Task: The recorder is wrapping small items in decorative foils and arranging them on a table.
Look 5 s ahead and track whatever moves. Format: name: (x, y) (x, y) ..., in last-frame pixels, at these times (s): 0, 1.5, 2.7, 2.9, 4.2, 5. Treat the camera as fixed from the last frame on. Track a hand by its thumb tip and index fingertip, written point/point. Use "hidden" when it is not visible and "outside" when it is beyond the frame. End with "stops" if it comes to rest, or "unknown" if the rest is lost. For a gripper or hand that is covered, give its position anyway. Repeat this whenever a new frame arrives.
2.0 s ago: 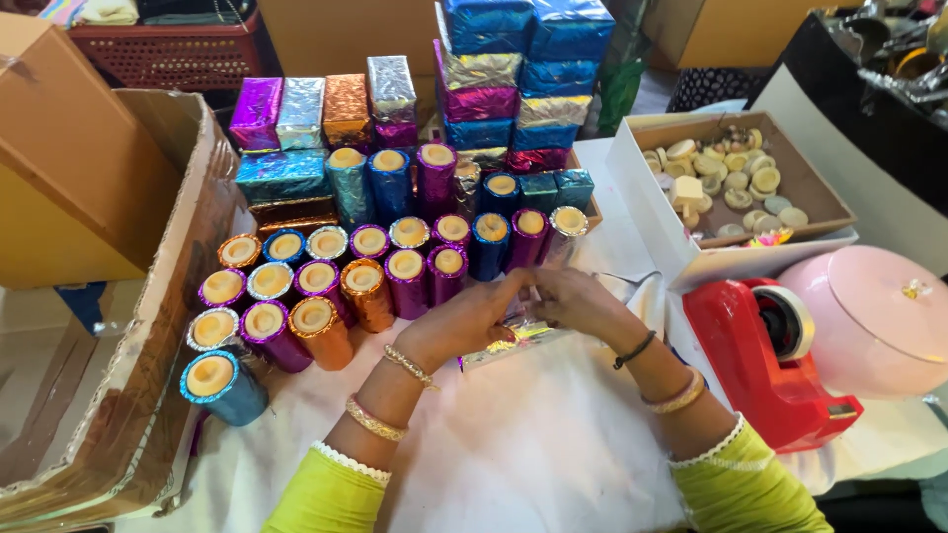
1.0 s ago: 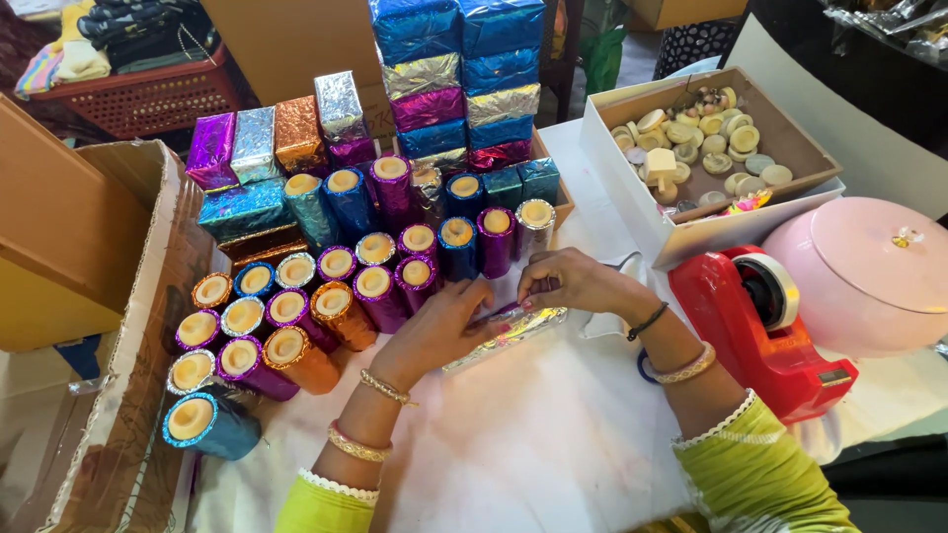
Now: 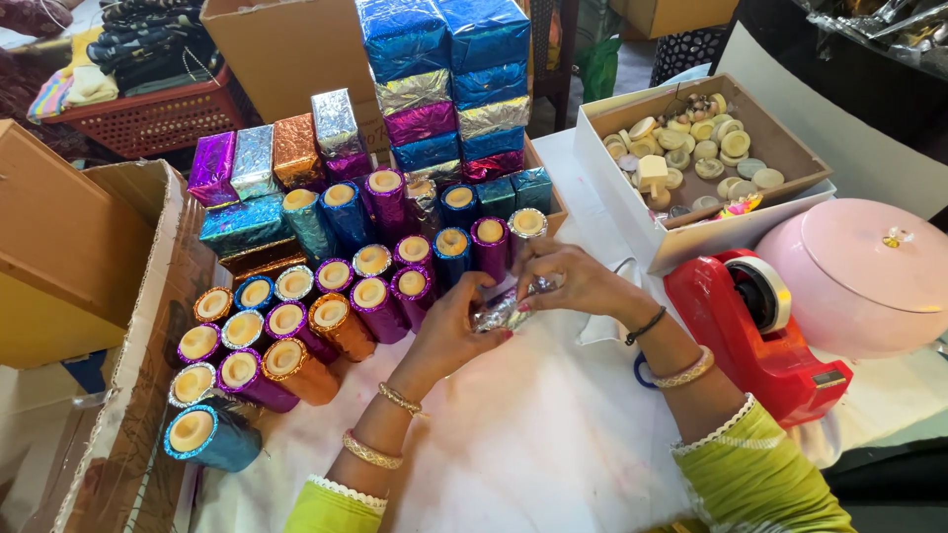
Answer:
silver foil-wrapped cylinder: (507, 306) (489, 330) (490, 332) (492, 332) (501, 323) (502, 323)
left hand: (509, 334)/(488, 283) (481, 370)/(475, 315) (481, 367)/(479, 318) (481, 365)/(480, 316) (494, 342)/(487, 329) (484, 337)/(479, 327)
right hand: (525, 312)/(523, 297) (498, 342)/(488, 324) (502, 333)/(498, 318) (514, 359)/(507, 329) (514, 328)/(516, 321) (514, 323)/(506, 315)

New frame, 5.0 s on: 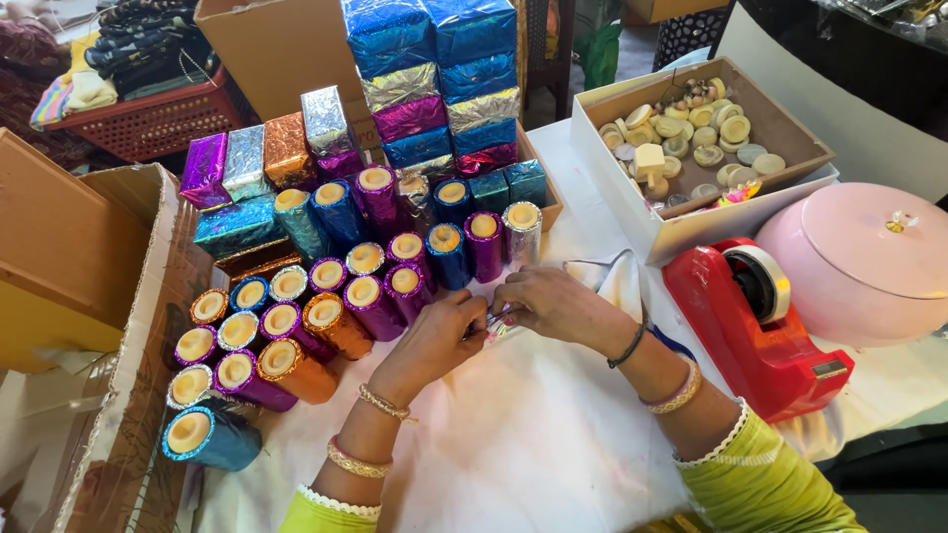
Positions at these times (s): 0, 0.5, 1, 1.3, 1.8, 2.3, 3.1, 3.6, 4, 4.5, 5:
strip of clear tape: hidden hidden hidden hidden hidden hidden hidden (792, 334) (811, 334) (818, 368) (818, 377)
left hand: (480, 336)/(475, 326) (481, 334)/(485, 321) (481, 338)/(505, 316) (476, 333)/(506, 317) (476, 335)/(504, 321) stops
right hand: (511, 320)/(502, 313) (508, 316)/(507, 310) (509, 309)/(504, 301) (510, 304)/(506, 297) (537, 307)/(535, 289) (547, 284)/(553, 277) (843, 359)/(853, 364) (807, 346)/(816, 343) (828, 345)/(838, 339) (829, 382)/(853, 362) (821, 385)/(822, 381)

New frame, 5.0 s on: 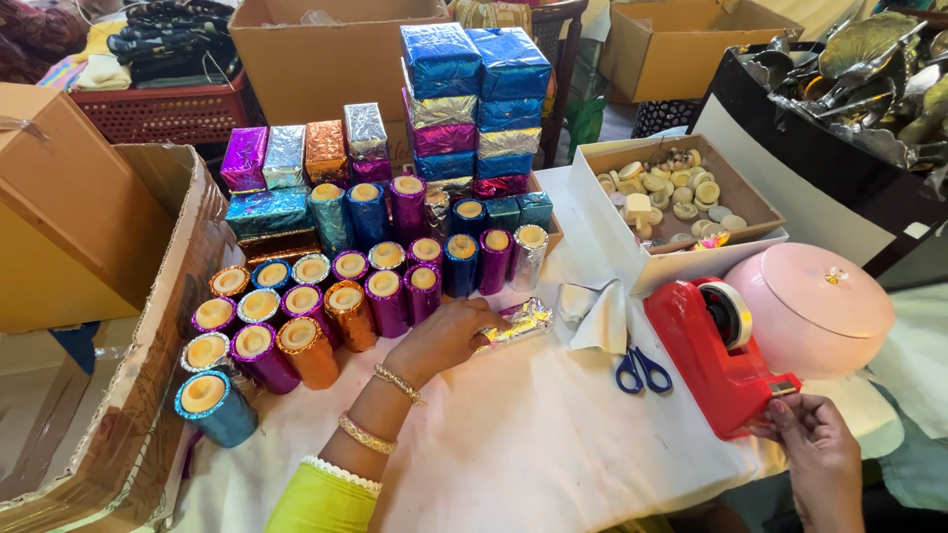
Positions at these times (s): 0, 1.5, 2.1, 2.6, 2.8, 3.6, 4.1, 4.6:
silver foil-wrapped cylinder: (515, 321) (506, 326) (518, 325) (514, 281) (514, 276) (507, 318) stops
strip of clear tape: (776, 400) (513, 311) hidden hidden hidden hidden hidden hidden
left hand: (488, 346)/(507, 329) (488, 345)/(505, 332) (511, 351)/(505, 307) (514, 314)/(488, 274) (520, 309)/(482, 267) (504, 304)/(498, 289) (499, 305)/(494, 288) (493, 298)/(491, 289)
right hand: (778, 406)/(779, 403) (512, 317)/(519, 297) (544, 271)/(544, 276) (563, 260)/(560, 247) (525, 292)/(531, 257) (509, 323)/(510, 284) (513, 307)/(515, 292) (507, 315)/(508, 298)

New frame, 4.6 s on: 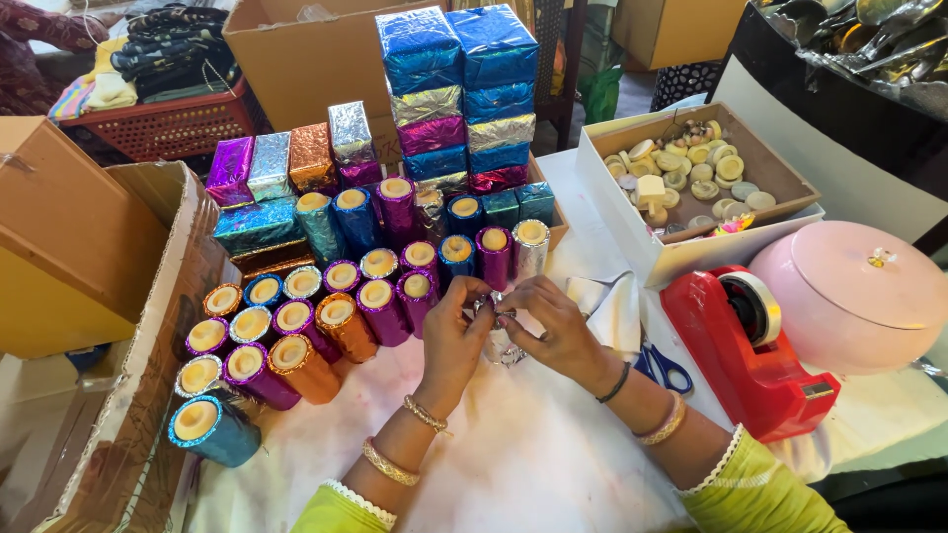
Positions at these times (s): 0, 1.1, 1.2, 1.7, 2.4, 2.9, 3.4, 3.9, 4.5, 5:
left hand: (490, 303)/(488, 294) (489, 316)/(486, 309) (492, 322)/(492, 313) (500, 344)/(504, 330) (503, 340)/(506, 326) (495, 334)/(501, 323) (486, 330)/(493, 318) (490, 318)/(491, 314) (493, 313)/(493, 305) (488, 323)/(483, 310)
right hand: (505, 322)/(504, 304) (514, 315)/(508, 296) (513, 314)/(511, 289) (513, 309)/(497, 274) (513, 309)/(506, 284) (516, 328)/(510, 288) (516, 320)/(508, 299) (511, 319)/(507, 302) (506, 313)/(510, 292) (506, 313)/(509, 292)

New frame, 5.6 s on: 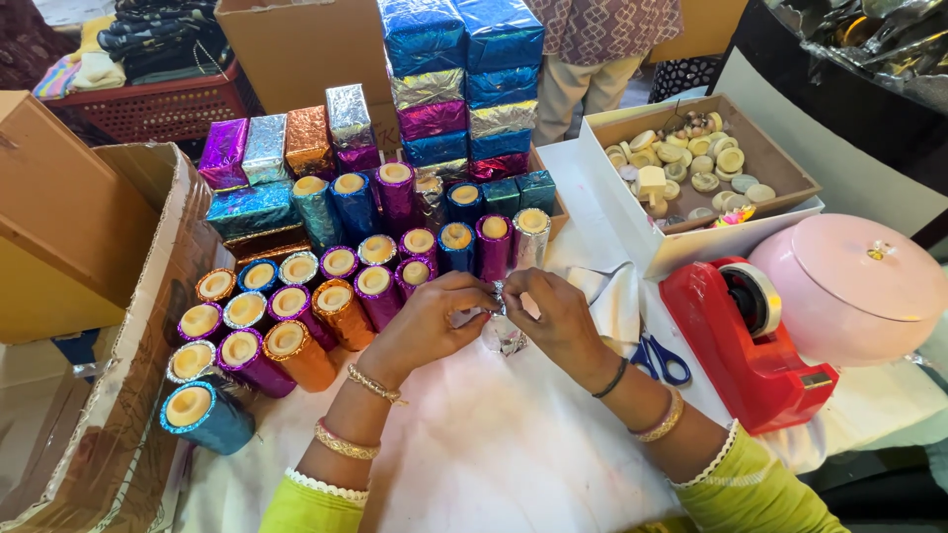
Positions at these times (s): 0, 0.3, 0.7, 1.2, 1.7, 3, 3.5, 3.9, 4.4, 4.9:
strip of clear tape: hidden hidden hidden hidden hidden hidden hidden (785, 362) (809, 386) (802, 398)
right hand: (509, 298)/(516, 286) (513, 315)/(501, 296) (517, 317)/(504, 292) (548, 279)/(540, 263) (519, 311)/(514, 297) (850, 370)/(861, 378) (812, 361)/(812, 358) (797, 376)/(804, 367) (821, 397)/(833, 377) (808, 407)/(808, 402)

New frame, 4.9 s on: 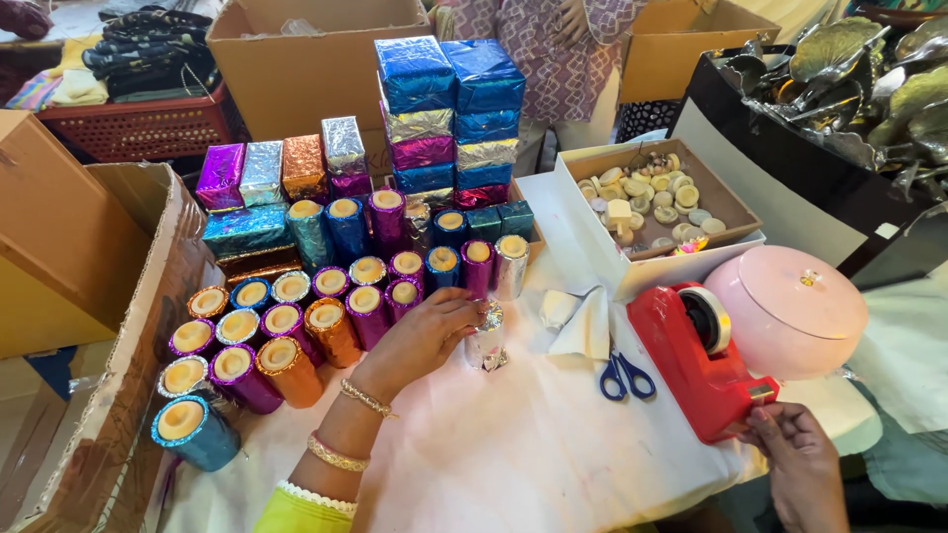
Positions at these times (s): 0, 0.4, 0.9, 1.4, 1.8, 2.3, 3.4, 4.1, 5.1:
silver foil-wrapped cylinder: (486, 335) (488, 337) (487, 337) (487, 340) (487, 340) (487, 340) (489, 337) (488, 332) (502, 303)
strip of clear tape: (757, 407) (650, 368) (500, 314) (486, 313) (488, 314) (489, 310) hidden hidden hidden
left hand: (466, 334)/(482, 319) (471, 335)/(483, 326) (471, 339)/(480, 328) (469, 342)/(473, 334) (475, 342)/(475, 334) (476, 340)/(481, 322) (468, 350)/(477, 313) (504, 353)/(490, 281) (497, 340)/(477, 294)
right hand: (762, 415)/(763, 410) (673, 438)/(683, 428) (508, 317)/(513, 318) (494, 318)/(496, 309) (498, 320)/(501, 313) (492, 326)/(489, 299) (495, 315)/(493, 305) (504, 288)/(490, 297) (517, 305)/(508, 260)

